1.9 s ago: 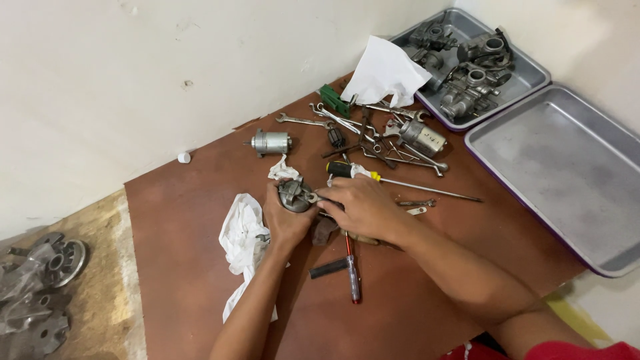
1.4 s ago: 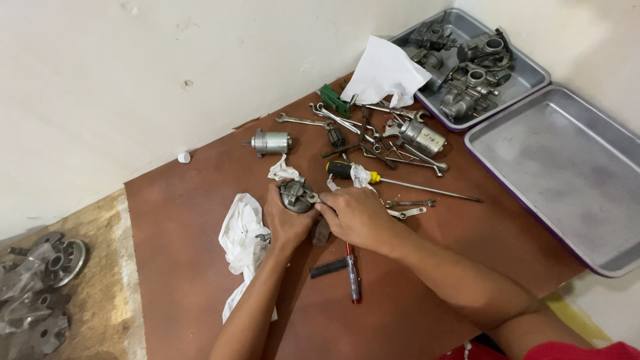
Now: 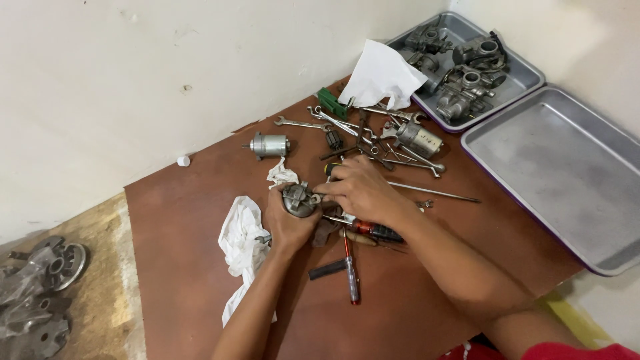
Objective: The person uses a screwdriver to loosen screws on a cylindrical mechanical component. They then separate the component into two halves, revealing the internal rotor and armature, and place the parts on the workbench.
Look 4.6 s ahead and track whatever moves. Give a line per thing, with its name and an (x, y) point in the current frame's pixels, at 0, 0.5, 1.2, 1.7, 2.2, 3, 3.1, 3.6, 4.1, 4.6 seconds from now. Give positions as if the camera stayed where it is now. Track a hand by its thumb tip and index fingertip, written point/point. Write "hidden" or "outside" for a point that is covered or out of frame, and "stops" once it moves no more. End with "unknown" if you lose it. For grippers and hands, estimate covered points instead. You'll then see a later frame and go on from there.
right hand: (326, 196)/(319, 190) (331, 193)/(322, 186) (327, 200)/(319, 198) (328, 197)/(322, 192) (327, 211)/(325, 207) (312, 206)/(315, 198) (312, 206)/(312, 199) (316, 205)/(313, 198) stops

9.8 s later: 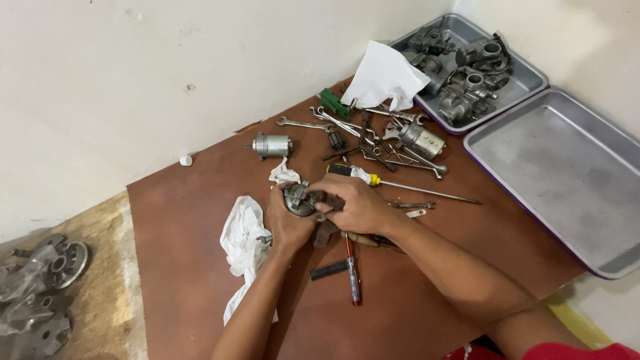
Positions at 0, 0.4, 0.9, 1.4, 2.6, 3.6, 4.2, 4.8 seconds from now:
right hand: (318, 206)/(309, 195) (319, 206)/(315, 197) (318, 205)/(315, 192) (317, 198)/(308, 189) (291, 191)/(287, 184) (353, 218)/(353, 212) (317, 200)/(317, 193) (297, 193)/(296, 182)

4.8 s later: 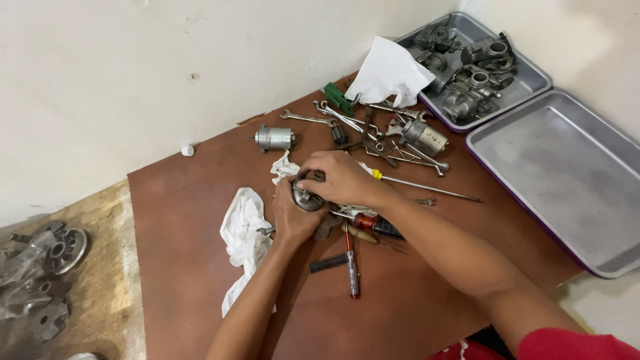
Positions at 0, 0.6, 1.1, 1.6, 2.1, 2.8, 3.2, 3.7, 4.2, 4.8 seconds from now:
large grey cylindrical starter motor: (307, 196) (309, 195) (306, 192) (306, 193) (313, 192) (332, 177) (329, 179) (319, 168) (307, 174) (298, 174)
long thin bolt: hidden (338, 181) (342, 206) (345, 227) (347, 246) stops
left hand: (326, 205)/(302, 180) (326, 205)/(304, 178) (322, 202)/(300, 175) (322, 200)/(301, 176) (330, 204)/(303, 171) (290, 190)/(249, 144) (301, 193)/(281, 158) (309, 202)/(289, 154) (305, 186)/(296, 167) (289, 179)/(290, 173)
right hand: (301, 185)/(301, 174) (336, 185)/(333, 179) (338, 229)/(337, 212) (340, 242)/(330, 227) (303, 215)/(311, 171) (353, 153)/(347, 155) (353, 158)/(347, 167) (339, 143)/(336, 145) (334, 163)/(328, 159) (353, 196)/(354, 194)

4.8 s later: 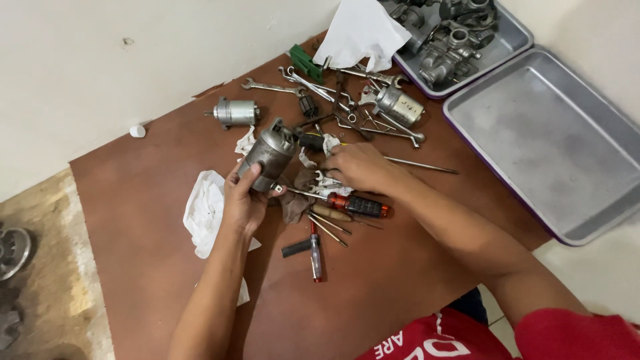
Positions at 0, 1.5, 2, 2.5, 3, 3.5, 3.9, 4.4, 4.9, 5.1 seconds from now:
large grey cylindrical starter motor: (268, 157) (257, 173) (245, 163) (251, 164) (254, 165) (264, 164) (259, 175) (260, 199) (256, 204) (264, 185)
left hand: (257, 164)/(258, 156) (243, 188)/(255, 154) (227, 175)/(234, 156) (233, 176)/(243, 158) (237, 174)/(249, 159) (249, 174)/(254, 156) (225, 171)/(255, 169) (228, 187)/(263, 180) (236, 188)/(266, 169) (240, 188)/(266, 164)
right hand: (332, 175)/(333, 172) (333, 209)/(328, 202) (337, 238)/(334, 234) (346, 252)/(351, 246) (317, 192)/(312, 158) (282, 187)/(287, 130) (274, 191)/(271, 150) (268, 221)/(268, 160) (266, 228)/(274, 151) (264, 211)/(267, 154)

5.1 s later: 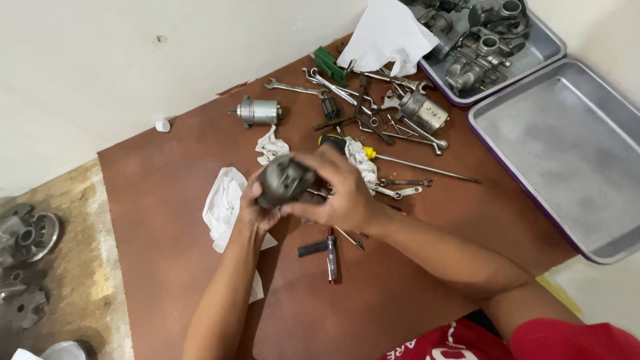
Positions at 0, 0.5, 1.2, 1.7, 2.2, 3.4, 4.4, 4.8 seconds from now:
large grey cylindrical starter motor: (284, 181) (296, 169) (296, 164) (303, 189) (300, 187) (300, 174) (301, 175) (308, 177)
left hand: (259, 182)/(286, 160) (216, 165)/(268, 136) (315, 181)/(275, 128) (286, 181)/(300, 143) (309, 176)/(297, 147) (314, 168)/(298, 146) (326, 168)/(299, 145) (321, 178)/(303, 147)
right hand: (283, 207)/(291, 150) (302, 172)/(302, 139) (321, 150)/(310, 157) (298, 184)/(296, 188) (285, 201)/(293, 194) (296, 207)/(311, 186) (302, 206)/(319, 168) (307, 210)/(317, 192)

